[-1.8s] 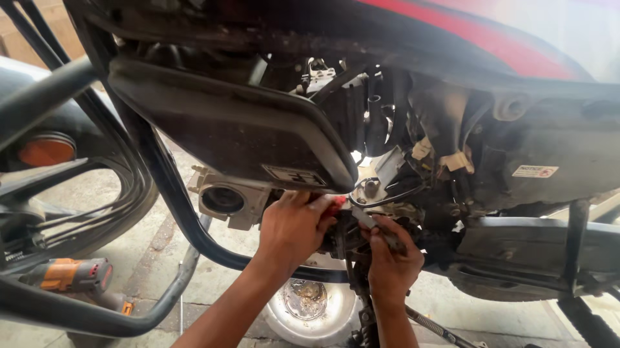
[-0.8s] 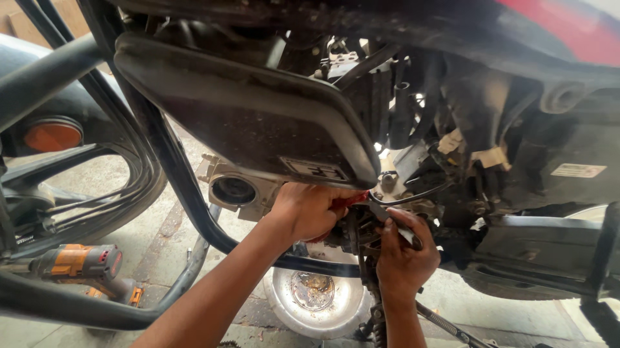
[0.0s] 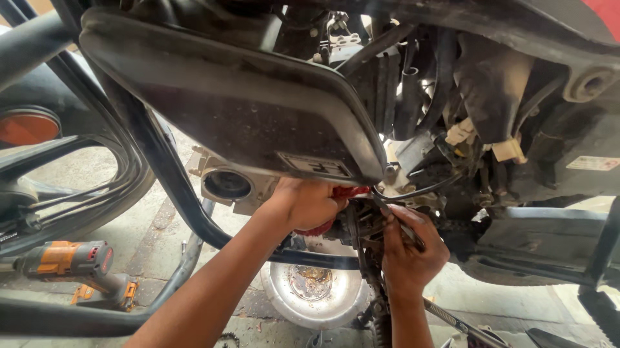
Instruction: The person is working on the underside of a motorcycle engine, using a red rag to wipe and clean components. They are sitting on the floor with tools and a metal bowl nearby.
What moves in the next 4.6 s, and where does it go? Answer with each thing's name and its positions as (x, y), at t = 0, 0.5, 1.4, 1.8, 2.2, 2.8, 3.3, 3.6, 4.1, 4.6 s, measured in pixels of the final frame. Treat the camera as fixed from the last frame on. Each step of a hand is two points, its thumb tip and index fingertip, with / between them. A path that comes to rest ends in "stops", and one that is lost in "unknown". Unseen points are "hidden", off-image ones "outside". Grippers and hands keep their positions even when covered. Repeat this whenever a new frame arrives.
flat metal scraper blade: (395, 219) (397, 220) (397, 215) (378, 217) (396, 219) stops
left hand: (343, 206)/(336, 197) (340, 206)/(336, 196) (337, 203)/(358, 191) (338, 202)/(344, 195) (343, 200)/(353, 190) (339, 202)/(350, 188) (342, 199)/(361, 185) stops
right hand: (393, 218)/(395, 206) (392, 217)/(394, 205) (394, 213)/(396, 204) (375, 218)/(377, 206) (393, 216)/(396, 206) (390, 213)/(392, 203) (388, 210)/(391, 201) (387, 210)/(387, 201) (389, 211)/(391, 204) (389, 209)/(392, 202)

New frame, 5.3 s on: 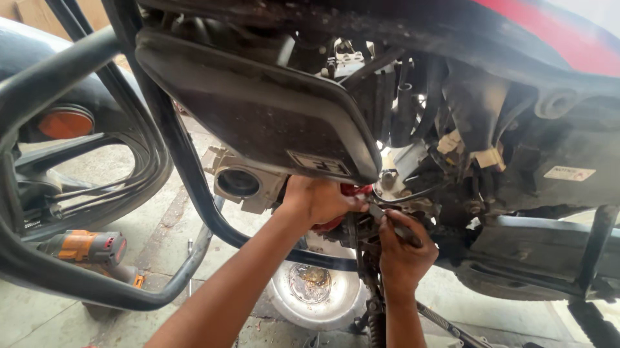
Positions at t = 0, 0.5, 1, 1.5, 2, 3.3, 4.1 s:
flat metal scraper blade: (390, 222) (402, 224) (383, 214) (369, 214) (370, 207) (358, 205) (363, 203)
left hand: (365, 209)/(354, 185) (366, 190)/(354, 189) (362, 204)/(350, 189) (364, 203)/(346, 196) (363, 200)/(345, 193) (361, 201)/(344, 196) (358, 198)/(353, 186)
right hand: (385, 219)/(390, 212) (417, 225)/(410, 216) (395, 222)/(395, 214) (367, 229)/(358, 226) (370, 207)/(360, 218) (373, 202)/(358, 219) (371, 197)/(374, 212)

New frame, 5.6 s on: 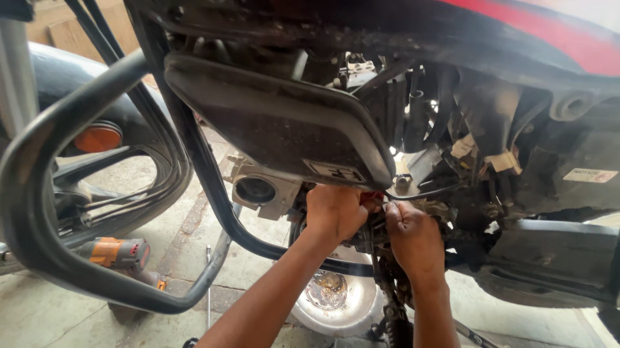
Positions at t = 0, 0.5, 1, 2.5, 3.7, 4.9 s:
red rag: (369, 199) (367, 198) hidden outside outside outside
flat metal scraper blade: (386, 204) (384, 204) hidden (402, 245) (395, 250) hidden
left hand: (373, 204)/(364, 197) (371, 205)/(367, 195) (331, 330)/(337, 337) outside/(309, 341) outside outside
right hand: (391, 204)/(386, 207) (383, 204)/(384, 210) (317, 343)/(329, 337) (394, 246)/(408, 239) (390, 247)/(401, 240) (394, 244)/(399, 238)

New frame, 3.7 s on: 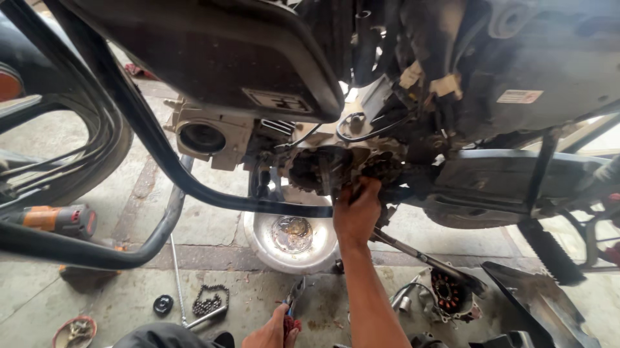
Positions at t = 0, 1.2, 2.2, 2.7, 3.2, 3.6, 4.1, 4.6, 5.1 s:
right hand: (351, 189)/(360, 181) (354, 186)/(359, 180) (348, 186)/(350, 184) (348, 184)/(348, 185) (346, 187)/(349, 185) (353, 184)/(357, 181) (345, 186)/(348, 182) stops

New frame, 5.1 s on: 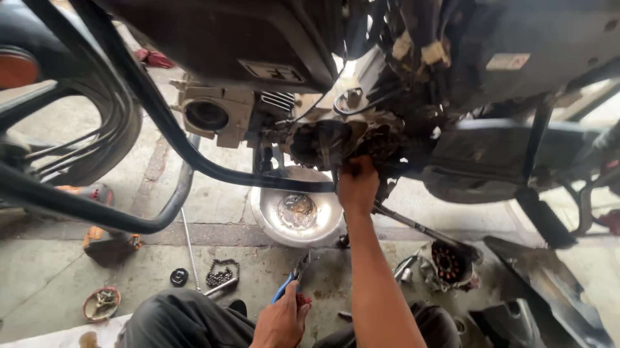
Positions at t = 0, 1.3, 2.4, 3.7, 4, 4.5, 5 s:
red rag: (302, 303) (313, 280) (292, 269) (285, 268) (287, 265) stops
left hand: (308, 305)/(298, 280) (304, 243)/(314, 245) (285, 236)/(289, 241) (276, 240)/(281, 245) (276, 237)/(282, 236) (278, 237)/(284, 237) (276, 240)/(283, 243)
right hand: (345, 165)/(348, 164) (318, 266)/(312, 260) (347, 167)/(353, 164) (346, 170)/(347, 169) (346, 169)/(356, 167) (355, 166)/(359, 159) (355, 158)/(360, 152)

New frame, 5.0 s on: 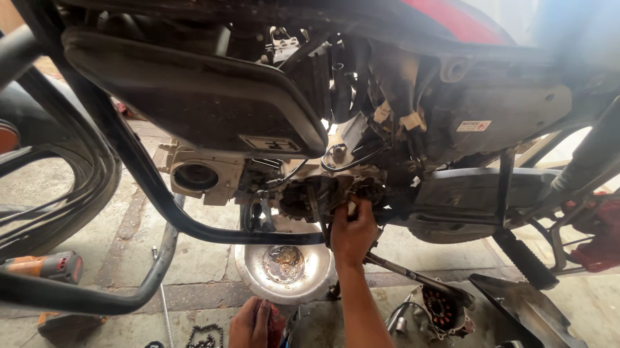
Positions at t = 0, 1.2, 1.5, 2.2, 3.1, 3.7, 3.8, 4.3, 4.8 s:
red rag: (275, 324) (278, 336) (274, 339) (276, 345) (276, 339) (280, 332) (277, 339) (277, 331) (280, 331)
flat metal scraper blade: (351, 208) (344, 211) (345, 210) (349, 208) (345, 211) (345, 214) (338, 214) (347, 209) (349, 207)
left hand: (266, 298)/(273, 300) (269, 308)/(271, 315) (264, 309)/(266, 317) (266, 313)/(268, 321) (269, 313)/(272, 321) (272, 308)/(277, 315) (269, 311)/(272, 317) (268, 307)/(271, 316) (272, 306)/(275, 312)
right hand: (342, 206)/(346, 200) (341, 205)/(344, 200) (341, 205)/(343, 199) (344, 205)/(346, 201) (342, 208)/(342, 206) (339, 211)/(342, 210) (333, 212)/(335, 210) (340, 207)/(348, 204) (343, 205)/(347, 201)

